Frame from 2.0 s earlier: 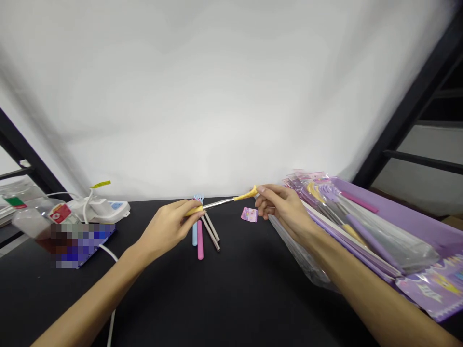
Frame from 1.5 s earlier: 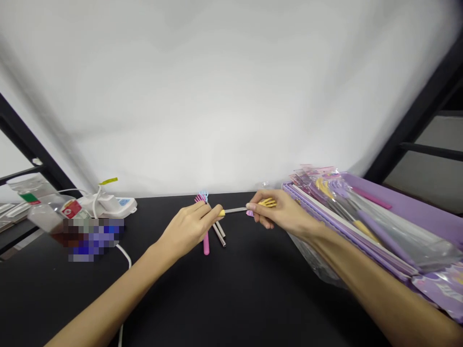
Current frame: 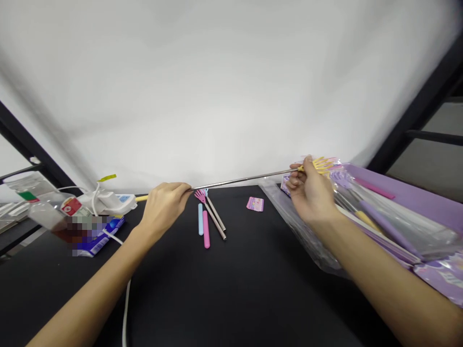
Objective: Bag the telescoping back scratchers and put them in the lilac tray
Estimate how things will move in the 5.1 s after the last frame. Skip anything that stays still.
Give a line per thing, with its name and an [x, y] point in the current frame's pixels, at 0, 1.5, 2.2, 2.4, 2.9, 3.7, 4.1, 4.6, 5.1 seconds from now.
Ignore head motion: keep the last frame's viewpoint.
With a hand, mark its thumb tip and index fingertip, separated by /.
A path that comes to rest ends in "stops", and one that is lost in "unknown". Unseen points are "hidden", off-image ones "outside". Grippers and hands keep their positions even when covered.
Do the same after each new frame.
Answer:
yellow telescoping back scratcher: [233, 181] [234, 194] [225, 206] [224, 204] [221, 194] [238, 182] [244, 178] [236, 184] [223, 190]
left hand: [194, 192]/[193, 190] [219, 204]/[217, 198] [228, 209]/[231, 212] [226, 208]/[226, 211] [214, 201]/[215, 196] [195, 192]/[199, 190] [198, 189]/[200, 187] [207, 195]/[206, 191] [209, 200]/[209, 197]
right hand: [305, 151]/[295, 169] [266, 171]/[250, 186] [237, 192]/[230, 200] [237, 195]/[243, 199] [254, 175]/[258, 184] [334, 148]/[322, 163] [351, 143]/[326, 164] [295, 154]/[283, 170] [254, 174]/[250, 182]

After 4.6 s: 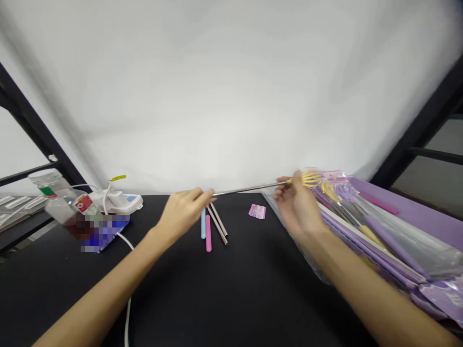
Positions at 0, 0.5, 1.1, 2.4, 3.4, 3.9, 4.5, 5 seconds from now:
yellow telescoping back scratcher: [239, 191] [227, 196] [238, 184] [248, 183] [234, 193] [259, 184] [250, 187] [242, 193]
left hand: [210, 200]/[210, 196] [212, 204]/[212, 202] [200, 195]/[197, 194] [214, 195]/[213, 190] [221, 198]/[222, 194] [190, 190]/[188, 192] [213, 197]/[208, 197] [240, 197]/[240, 197]
right hand: [296, 165]/[284, 179] [257, 182]/[253, 189] [296, 161]/[294, 174] [310, 158]/[295, 172] [303, 160]/[293, 177] [368, 169]/[347, 177] [322, 159]/[306, 174] [267, 176]/[257, 181]

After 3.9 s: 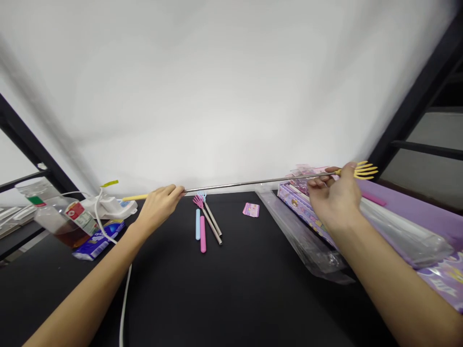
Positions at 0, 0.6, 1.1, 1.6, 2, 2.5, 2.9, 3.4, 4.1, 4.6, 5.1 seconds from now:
yellow telescoping back scratcher: [250, 183] [241, 187] [233, 192] [220, 206] [226, 203] [226, 197] [226, 185] [236, 176] [243, 194] [248, 200] [246, 199]
clear plastic sleeve bag: [300, 234] [300, 234] [300, 234] [300, 234] [300, 237] [245, 204] [243, 206] [223, 196] [207, 199] [178, 190] [190, 192]
left hand: [183, 193]/[181, 194] [205, 198]/[201, 198] [231, 197]/[231, 197] [222, 207]/[218, 212] [229, 205]/[225, 216] [232, 188]/[238, 195] [230, 185]/[238, 185] [217, 184]/[203, 168] [216, 193]/[201, 167] [209, 185]/[203, 174] [209, 181]/[202, 172]
right hand: [351, 163]/[332, 171] [308, 155]/[294, 170] [255, 174]/[246, 180] [284, 218]/[279, 206] [287, 207]/[280, 203] [234, 220]/[232, 221] [226, 217]/[225, 216] [244, 195]/[239, 192] [252, 194]/[253, 205] [257, 198]/[260, 206] [254, 199]/[255, 207]

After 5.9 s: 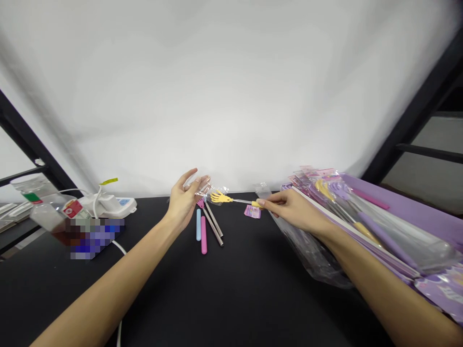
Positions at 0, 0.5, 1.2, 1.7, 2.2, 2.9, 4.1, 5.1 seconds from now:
yellow telescoping back scratcher: [250, 202] [249, 196] [226, 197] [215, 193] [218, 186] [217, 186] [226, 201] [248, 237]
clear plastic sleeve bag: [203, 191] [205, 188] [209, 191] [208, 187] [219, 191] [215, 186] [224, 200] [249, 238]
left hand: [202, 177]/[198, 169] [209, 177]/[202, 169] [217, 183]/[212, 178] [215, 182]/[212, 178] [244, 207]/[243, 201] [237, 215]/[230, 196] [224, 189]/[226, 177] [222, 190]/[215, 175]
right hand: [257, 200]/[265, 215] [258, 196]/[258, 204] [243, 209]/[248, 207] [243, 220]/[245, 210] [239, 220]/[252, 212] [241, 218]/[242, 219] [242, 225]/[252, 226] [238, 233]/[247, 228]

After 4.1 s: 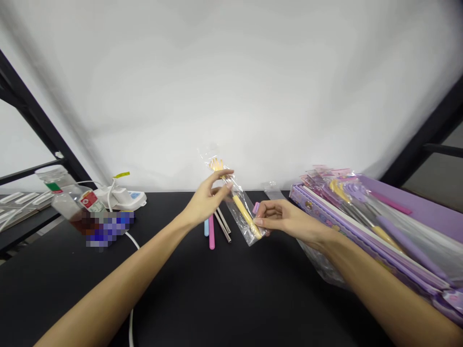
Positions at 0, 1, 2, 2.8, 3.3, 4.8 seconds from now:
yellow telescoping back scratcher: [236, 199] [257, 236] [257, 249] [250, 274] [252, 277] [250, 285]
clear plastic sleeve bag: [234, 198] [259, 237] [261, 249] [252, 272] [254, 273] [254, 278]
small purple label card: [257, 208] [257, 208] [257, 208] [260, 209] [260, 208] [256, 194]
left hand: [235, 186]/[236, 174] [232, 187]/[224, 172] [236, 192]/[225, 166] [244, 210]/[235, 179] [247, 213]/[237, 182] [252, 219]/[238, 175]
right hand: [252, 223]/[261, 225] [247, 231]/[256, 227] [246, 238]/[258, 234] [263, 212]/[259, 201] [261, 214]/[260, 204] [254, 194]/[250, 193]

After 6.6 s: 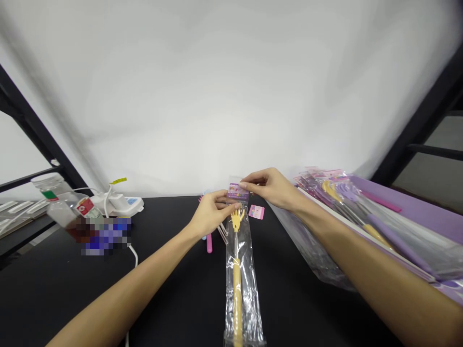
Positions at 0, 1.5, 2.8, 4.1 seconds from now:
yellow telescoping back scratcher: [237, 270] [251, 265] [382, 217] [359, 213]
clear plastic sleeve bag: [241, 268] [254, 263] [396, 222] [361, 213]
blue claw with metal shaft: [223, 228] [223, 228] [223, 228] [230, 210]
light blue handle grip: [205, 232] [205, 232] [205, 232] [194, 215]
left hand: [243, 205]/[241, 198] [241, 197]/[238, 189] [343, 212]/[340, 212] [197, 224]/[202, 209]
right hand: [239, 184]/[238, 189] [239, 190]/[249, 181] [367, 189]/[372, 195] [234, 218]/[233, 214]

